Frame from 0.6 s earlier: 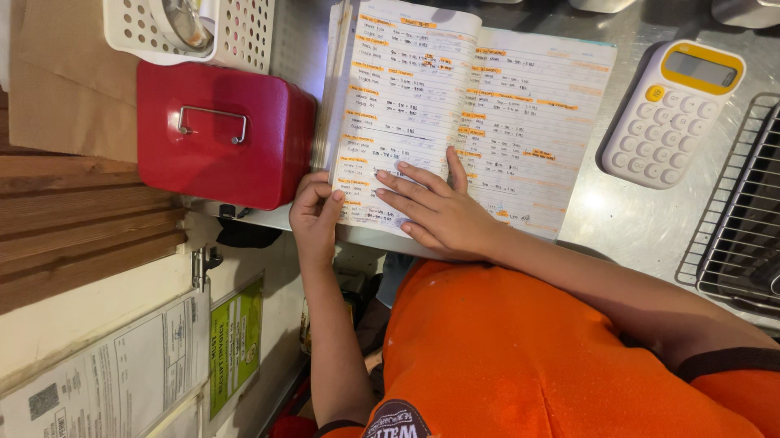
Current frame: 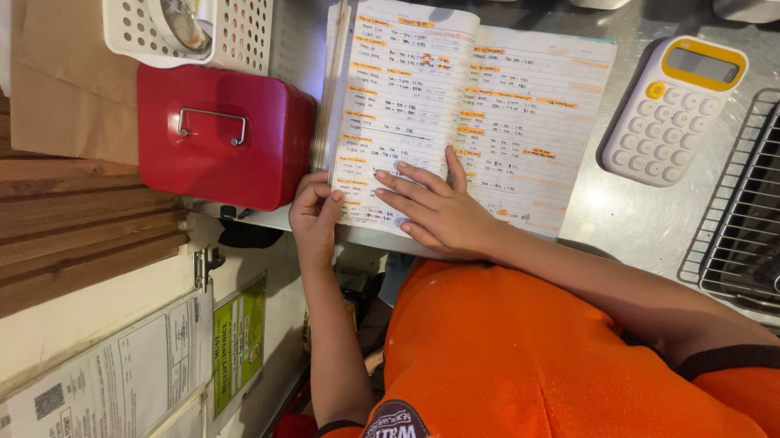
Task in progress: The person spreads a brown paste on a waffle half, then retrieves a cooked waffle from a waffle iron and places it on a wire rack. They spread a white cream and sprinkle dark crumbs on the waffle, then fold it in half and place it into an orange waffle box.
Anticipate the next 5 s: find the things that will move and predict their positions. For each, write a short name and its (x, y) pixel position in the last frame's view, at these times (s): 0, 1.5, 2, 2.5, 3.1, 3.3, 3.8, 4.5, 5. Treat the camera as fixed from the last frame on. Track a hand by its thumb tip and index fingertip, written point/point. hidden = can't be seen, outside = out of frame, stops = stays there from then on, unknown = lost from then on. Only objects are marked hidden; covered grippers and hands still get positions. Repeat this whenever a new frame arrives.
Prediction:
open notebook with orange highlights: (459, 122) (460, 122) (460, 123) (460, 123) (460, 130) (461, 127) (461, 131) (447, 147) (445, 158)
left hand: (341, 192)/(340, 198) (340, 192)/(338, 197) (339, 194)/(337, 199) (339, 194)/(337, 199) (335, 193)/(334, 198) (334, 192)/(333, 198) (336, 189)/(335, 194) (322, 180)/(319, 182) (319, 196)/(311, 194)
right hand: (405, 225)/(382, 195) (404, 227)/(381, 196) (405, 227)/(380, 195) (405, 228)/(381, 196) (405, 228)/(382, 195) (406, 228)/(382, 195) (409, 228)/(387, 195) (465, 263)/(440, 224) (485, 269)/(459, 240)

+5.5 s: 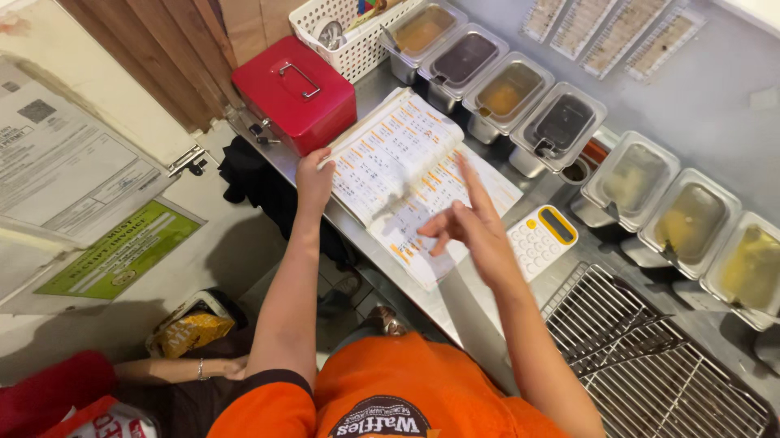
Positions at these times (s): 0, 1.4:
open notebook with orange highlights: (414, 185) (456, 186)
left hand: (332, 163)/(328, 151) (350, 323)/(396, 306)
right hand: (459, 212)/(455, 182) (386, 384)/(367, 340)

